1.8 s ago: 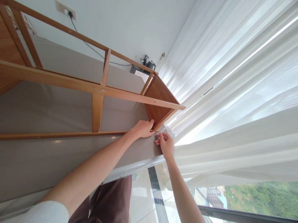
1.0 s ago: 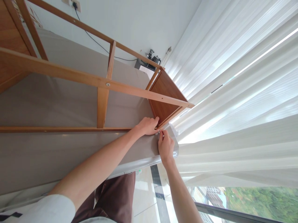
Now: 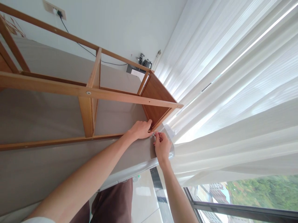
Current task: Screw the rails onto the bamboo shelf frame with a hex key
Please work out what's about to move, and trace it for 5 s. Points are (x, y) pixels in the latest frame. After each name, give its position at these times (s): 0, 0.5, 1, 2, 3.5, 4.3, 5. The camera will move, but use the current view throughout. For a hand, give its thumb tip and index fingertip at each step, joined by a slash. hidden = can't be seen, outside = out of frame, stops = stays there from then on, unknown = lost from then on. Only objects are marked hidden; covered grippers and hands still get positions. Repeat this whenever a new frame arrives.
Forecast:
bamboo shelf frame: (89, 93) (92, 94) (89, 94) (91, 94) (96, 92) stops

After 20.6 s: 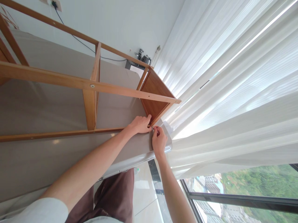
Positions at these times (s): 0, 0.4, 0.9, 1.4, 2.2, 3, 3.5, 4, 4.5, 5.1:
bamboo shelf frame: (93, 86) (95, 86) (93, 84) (96, 86) (92, 86) (86, 85) (91, 87) (91, 87) (91, 87) (96, 89)
left hand: (152, 128)/(150, 121) (152, 128)/(150, 121) (153, 128)/(150, 120) (152, 128)/(150, 120) (152, 128)/(150, 121) (154, 127)/(149, 120) (143, 137)/(139, 137) unknown

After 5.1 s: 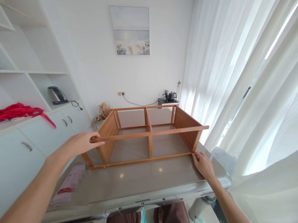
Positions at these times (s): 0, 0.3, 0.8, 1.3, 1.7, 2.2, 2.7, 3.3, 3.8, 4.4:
bamboo shelf frame: (150, 134) (152, 133) (156, 130) (160, 129) stops
left hand: (104, 142)/(96, 143) (106, 141)/(99, 144) (112, 140)/(110, 136) (116, 142)/(112, 138) (108, 143)/(110, 140) (87, 141)/(87, 139) (87, 155)/(89, 147) (87, 159)/(88, 154) (95, 142)/(94, 145) (107, 129)/(109, 134)
right hand: (193, 154)/(193, 157) (193, 151)/(193, 154) (191, 145)/(191, 148) (191, 145)/(190, 146) (190, 144)/(191, 145) (190, 145)/(192, 145) (190, 144)/(193, 144) (191, 145)/(193, 145) (191, 145)/(192, 145) (180, 143)/(180, 146)

